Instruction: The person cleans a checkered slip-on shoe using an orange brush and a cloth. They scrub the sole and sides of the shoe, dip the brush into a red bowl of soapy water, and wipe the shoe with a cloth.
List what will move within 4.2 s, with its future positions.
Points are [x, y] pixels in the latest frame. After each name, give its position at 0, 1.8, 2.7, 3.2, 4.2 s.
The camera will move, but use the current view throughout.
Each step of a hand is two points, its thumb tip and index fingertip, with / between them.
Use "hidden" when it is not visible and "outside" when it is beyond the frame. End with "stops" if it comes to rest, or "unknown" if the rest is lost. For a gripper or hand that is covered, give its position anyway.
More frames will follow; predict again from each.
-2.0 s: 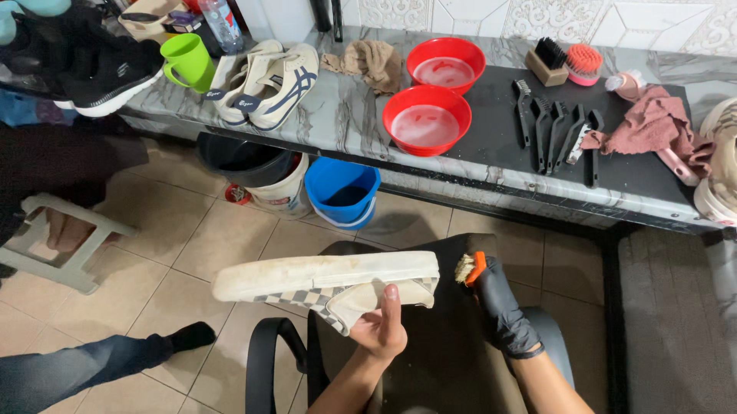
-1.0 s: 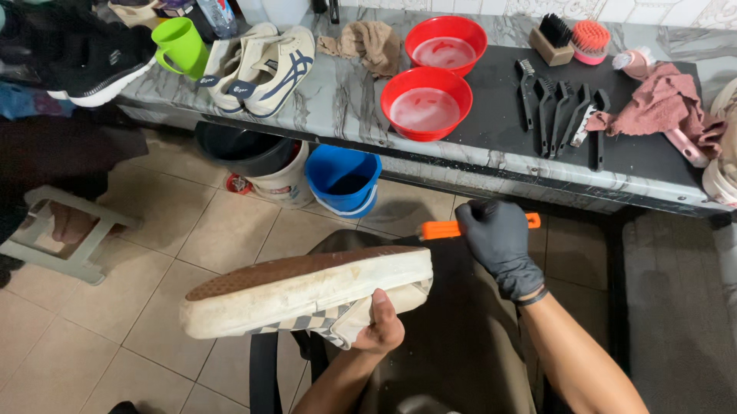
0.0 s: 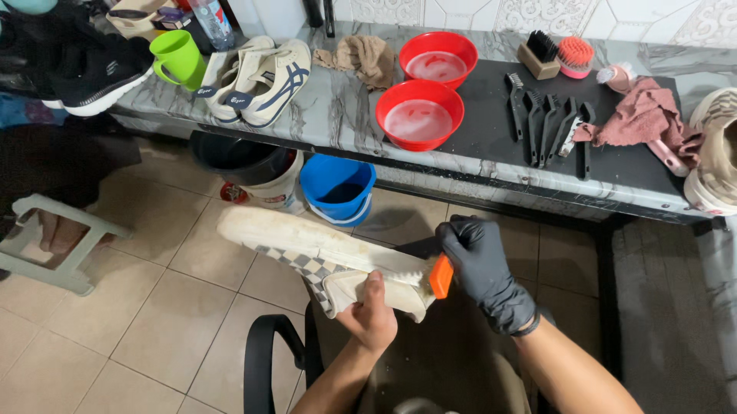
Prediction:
checkered slip-on shoe: [322, 261] [347, 239] [336, 218] [351, 216] [363, 215]
orange long-handled brush: [447, 267] [480, 121] stops
pink cloth: [643, 118] [657, 98] [416, 307] [397, 274] [620, 126]
left hand: [376, 284]/[336, 271] [372, 271]/[343, 236] [346, 247]/[339, 220] [365, 242]/[367, 234] [389, 245]/[386, 217]
right hand: [444, 231]/[466, 253] [714, 73]/[708, 88] [428, 313]/[422, 288] [397, 251]/[396, 226] [516, 140]/[523, 130]

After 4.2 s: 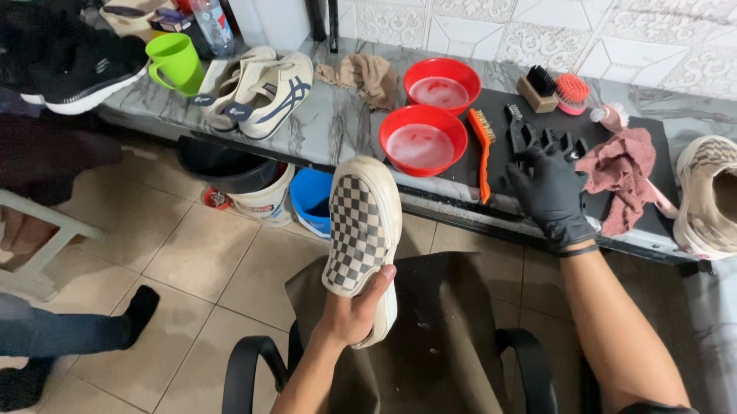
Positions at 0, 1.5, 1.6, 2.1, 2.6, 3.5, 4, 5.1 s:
checkered slip-on shoe: [363, 244] [362, 270] [362, 284] [402, 302] [412, 310] [406, 301] stops
orange long-handled brush: [484, 152] [459, 142] [463, 134] [513, 193] [472, 212] [469, 238] [494, 205] [496, 208]
left hand: [389, 278]/[386, 246] [354, 271]/[363, 248] [353, 283]/[363, 257] [388, 290]/[418, 288] [408, 292]/[431, 296] [398, 277]/[424, 297] [406, 264]/[410, 300] [396, 285]/[429, 297]
right hand: [513, 172]/[520, 163] [469, 157]/[475, 143] [478, 151]/[480, 138] [489, 164]/[514, 181] [449, 186]/[480, 206] [453, 218]/[471, 221] [441, 240]/[476, 235] [463, 199]/[494, 215]

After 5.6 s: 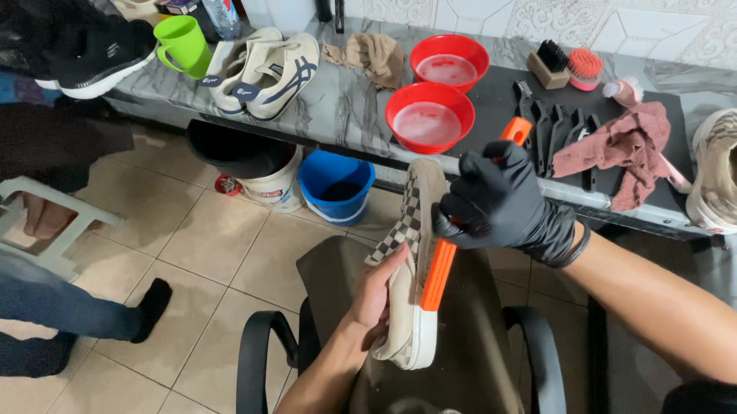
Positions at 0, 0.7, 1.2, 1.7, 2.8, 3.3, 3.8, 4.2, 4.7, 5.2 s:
orange long-handled brush: [464, 219] [487, 200] [494, 190] [504, 177] [500, 196] [525, 148] [489, 185] [511, 137] [489, 172] [478, 203]
left hand: [406, 252]/[419, 264] [405, 265]/[430, 269] [412, 258]/[427, 268] [408, 253]/[423, 271] [414, 262]/[441, 275] [414, 271]/[431, 262] [425, 276]/[428, 290] [427, 276]/[435, 285] [426, 274]/[438, 251] [428, 265]/[430, 281]
right hand: [445, 201]/[474, 205] [463, 187]/[492, 200] [443, 230]/[483, 240] [456, 211]/[480, 208] [479, 180]/[506, 200] [492, 149]/[519, 165] [464, 168]/[502, 186] [476, 141]/[506, 159] [461, 160]/[492, 177] [456, 182]/[485, 191]

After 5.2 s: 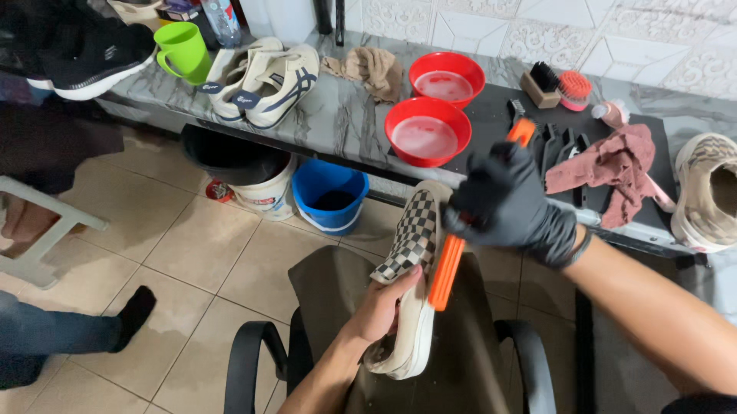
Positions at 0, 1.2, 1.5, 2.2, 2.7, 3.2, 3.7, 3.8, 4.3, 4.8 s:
checkered slip-on shoe: [415, 278] [405, 257] [402, 260] [408, 284] [422, 287] [417, 287] [413, 288] [412, 290] [410, 292] [419, 296]
orange long-handled brush: [472, 216] [472, 92] [476, 90] [497, 140] [536, 141] [491, 184] [480, 192] [482, 190] [477, 212] [515, 159]
left hand: [422, 277]/[424, 292] [397, 256]/[397, 244] [393, 257]/[395, 246] [394, 281]/[416, 311] [425, 296]/[429, 265] [423, 292]/[425, 263] [416, 294]/[428, 272] [413, 293]/[425, 275] [401, 287]/[428, 282] [404, 281]/[434, 305]
right hand: [451, 195]/[480, 205] [476, 101]/[473, 93] [480, 106]/[480, 92] [502, 161]/[494, 138] [509, 142]/[543, 158] [466, 178]/[495, 194] [461, 178]/[476, 192] [455, 180]/[484, 195] [461, 188]/[483, 204] [485, 163]/[505, 181]

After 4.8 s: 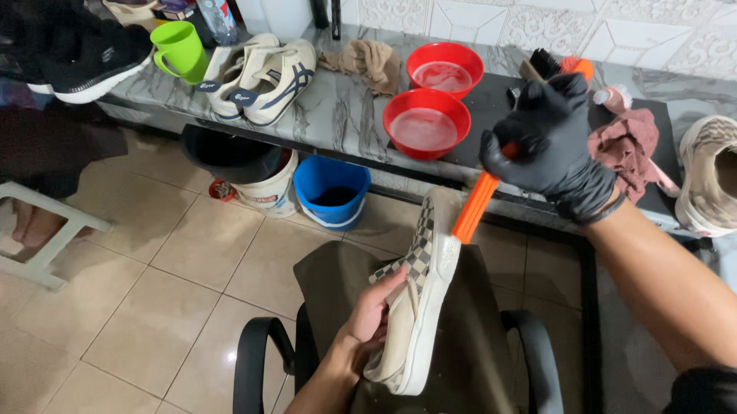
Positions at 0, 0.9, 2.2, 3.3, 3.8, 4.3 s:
checkered slip-on shoe: [420, 291] [417, 288] [412, 289] [410, 278] stops
orange long-handled brush: [512, 152] [512, 158] [474, 225] [500, 192] [469, 226] [468, 214]
left hand: [405, 276]/[435, 300] [404, 275]/[433, 301] [399, 268]/[429, 294] [392, 262]/[422, 274] [408, 245]/[408, 294] [406, 250]/[405, 299]
right hand: [483, 157]/[504, 174] [483, 157]/[503, 176] [452, 208]/[483, 220] [455, 208]/[496, 216] [454, 206]/[485, 204] [443, 211]/[474, 209]

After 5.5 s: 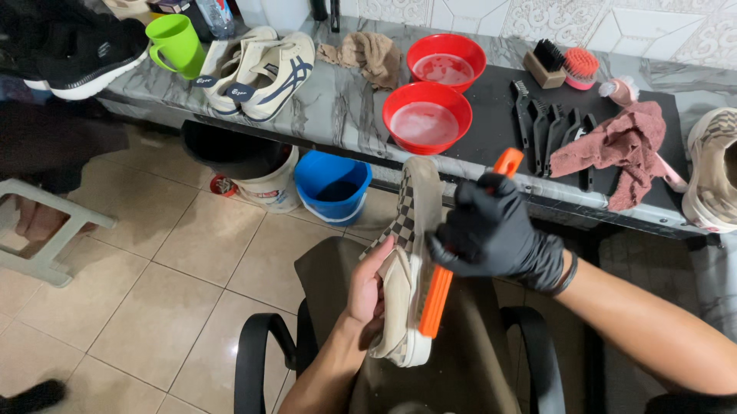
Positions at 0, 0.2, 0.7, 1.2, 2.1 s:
checkered slip-on shoe: [405, 265] [411, 265] [408, 257] [385, 236] [404, 240]
orange long-handled brush: [458, 247] [495, 192] [464, 259] [505, 239] [517, 171]
left hand: [394, 247]/[425, 245] [389, 247]/[414, 239] [382, 240]/[392, 220] [366, 236]/[357, 210] [420, 268]/[406, 227]
right hand: [431, 238]/[462, 237] [460, 186]/[491, 203] [447, 238]/[477, 253] [490, 219]/[499, 232] [516, 186]/[518, 172]

